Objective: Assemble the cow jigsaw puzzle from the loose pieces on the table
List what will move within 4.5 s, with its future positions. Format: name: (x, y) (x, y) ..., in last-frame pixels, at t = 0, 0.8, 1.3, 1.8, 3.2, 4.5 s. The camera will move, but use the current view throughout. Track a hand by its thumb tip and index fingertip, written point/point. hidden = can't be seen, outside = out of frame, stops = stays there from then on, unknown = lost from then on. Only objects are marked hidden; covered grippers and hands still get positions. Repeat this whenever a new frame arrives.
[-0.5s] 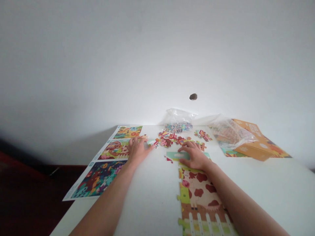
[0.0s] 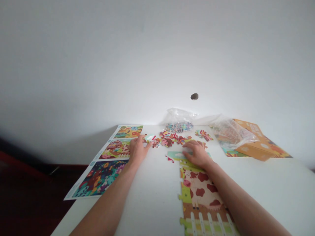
left hand: (150, 141)/(146, 137) (150, 142)/(147, 136) (157, 148)/(158, 143) (165, 147)/(169, 137) (160, 140)/(159, 140) (159, 144)/(161, 143)
right hand: (185, 152)/(183, 148) (195, 146)/(191, 144) (187, 147)/(187, 143) stops

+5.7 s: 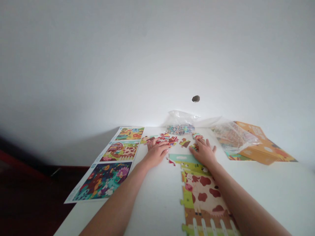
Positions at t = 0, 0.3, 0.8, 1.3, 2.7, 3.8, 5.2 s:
left hand: (167, 150)/(171, 147) (167, 151)/(171, 147) (167, 152)/(170, 147) (168, 152)/(171, 147) (165, 150)/(166, 144) (156, 143)/(159, 140) (166, 150)/(171, 147)
right hand: (191, 147)/(194, 140) (191, 147)/(193, 139) (189, 149)/(189, 137) (189, 149)/(188, 140) (195, 146)/(196, 140) (197, 146)/(195, 142) (179, 161)/(177, 147)

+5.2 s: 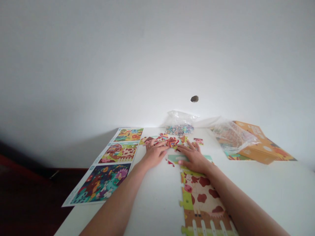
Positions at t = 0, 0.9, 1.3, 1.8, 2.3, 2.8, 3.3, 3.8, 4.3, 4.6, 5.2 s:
red barn window puzzle piece: hidden hidden (158, 143) (157, 144) (158, 144) (157, 141) (173, 154) (176, 154) (173, 149) (164, 143) (159, 147)
left hand: (165, 151)/(170, 148) (167, 153)/(171, 147) (167, 153)/(170, 144) (160, 147)/(157, 141) (159, 145)/(158, 141) (154, 138)/(156, 138) (170, 150)/(174, 153) (174, 151)/(178, 147) (172, 149)/(171, 144) (162, 142)/(164, 139) (153, 144)/(156, 141)
right hand: (178, 162)/(176, 148) (178, 161)/(175, 149) (182, 151)/(183, 147) (183, 151)/(184, 150) (183, 151)/(184, 150) (183, 150)/(184, 149) (177, 162)/(176, 148) (179, 154)/(183, 157) (180, 157)/(177, 143) (183, 153)/(179, 146) (184, 155)/(181, 151)

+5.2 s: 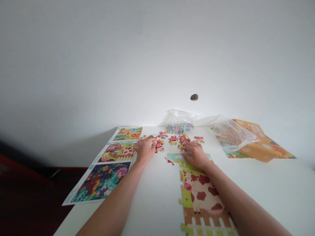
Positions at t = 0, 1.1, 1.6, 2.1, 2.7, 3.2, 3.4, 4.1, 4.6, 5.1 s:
red barn window puzzle piece: (159, 146) (159, 146) (159, 145) (149, 140) (154, 139) (156, 139) stops
puzzle piece with teal patterned side: hidden hidden hidden hidden hidden hidden hidden (200, 140) (188, 132) (178, 137)
left hand: (152, 142)/(155, 140) (152, 142)/(152, 138) (161, 149)/(160, 142) (152, 139)/(151, 135) (154, 142)/(153, 135) (156, 144)/(160, 142) (158, 147)/(160, 142) (156, 145)/(158, 141) stops
right hand: (184, 153)/(181, 150) (181, 155)/(179, 150) (190, 146)/(189, 144) (191, 147)/(190, 146) (193, 147)/(191, 145) (199, 148)/(192, 142) (198, 148)/(190, 142) (197, 140)/(203, 137) (193, 141)/(193, 139) (196, 146)/(195, 141)

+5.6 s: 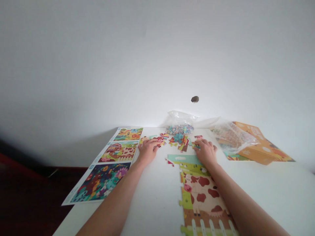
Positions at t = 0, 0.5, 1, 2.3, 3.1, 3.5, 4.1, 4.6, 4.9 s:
red barn window puzzle piece: (159, 140) (159, 140) (159, 140) hidden (160, 140) (164, 141) stops
left hand: (156, 147)/(161, 143) (156, 146)/(161, 144) (155, 146)/(159, 144) (162, 149)/(166, 147) (160, 145)/(162, 135) (163, 146)/(167, 136) stops
right hand: (196, 147)/(195, 142) (188, 150)/(186, 144) (192, 149)/(190, 148) (178, 140)/(183, 141) (175, 142)/(175, 137) (170, 143)/(170, 140) stops

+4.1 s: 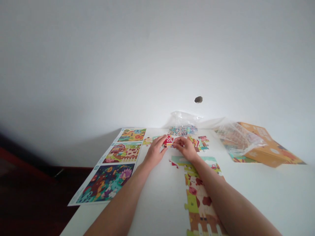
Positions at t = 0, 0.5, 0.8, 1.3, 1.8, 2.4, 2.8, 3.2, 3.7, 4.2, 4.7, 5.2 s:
red barn window puzzle piece: (169, 140) (169, 141) (169, 141) (168, 139) (169, 147) (169, 147) (169, 147) (169, 147) hidden hidden hidden hidden
red and orange barn roof puzzle piece: hidden hidden hidden hidden hidden hidden (190, 140) (190, 137) (169, 139) stops
left hand: (166, 147)/(169, 136) (166, 147)/(169, 136) (166, 147)/(169, 136) (164, 146)/(167, 135) (165, 151)/(166, 138) (155, 148)/(156, 138) (155, 148)/(156, 139) (159, 143)/(160, 138) (165, 141)/(164, 137) (165, 141)/(163, 137) (164, 142)/(163, 134) (162, 141)/(162, 135)
right hand: (173, 145)/(175, 142) (174, 144)/(174, 141) (174, 145)/(174, 142) (176, 143)/(174, 140) (171, 152)/(169, 144) (193, 141)/(195, 136) (196, 142)/(199, 137) (189, 138)/(196, 129) (171, 147)/(173, 132) (173, 144)/(172, 135) stops

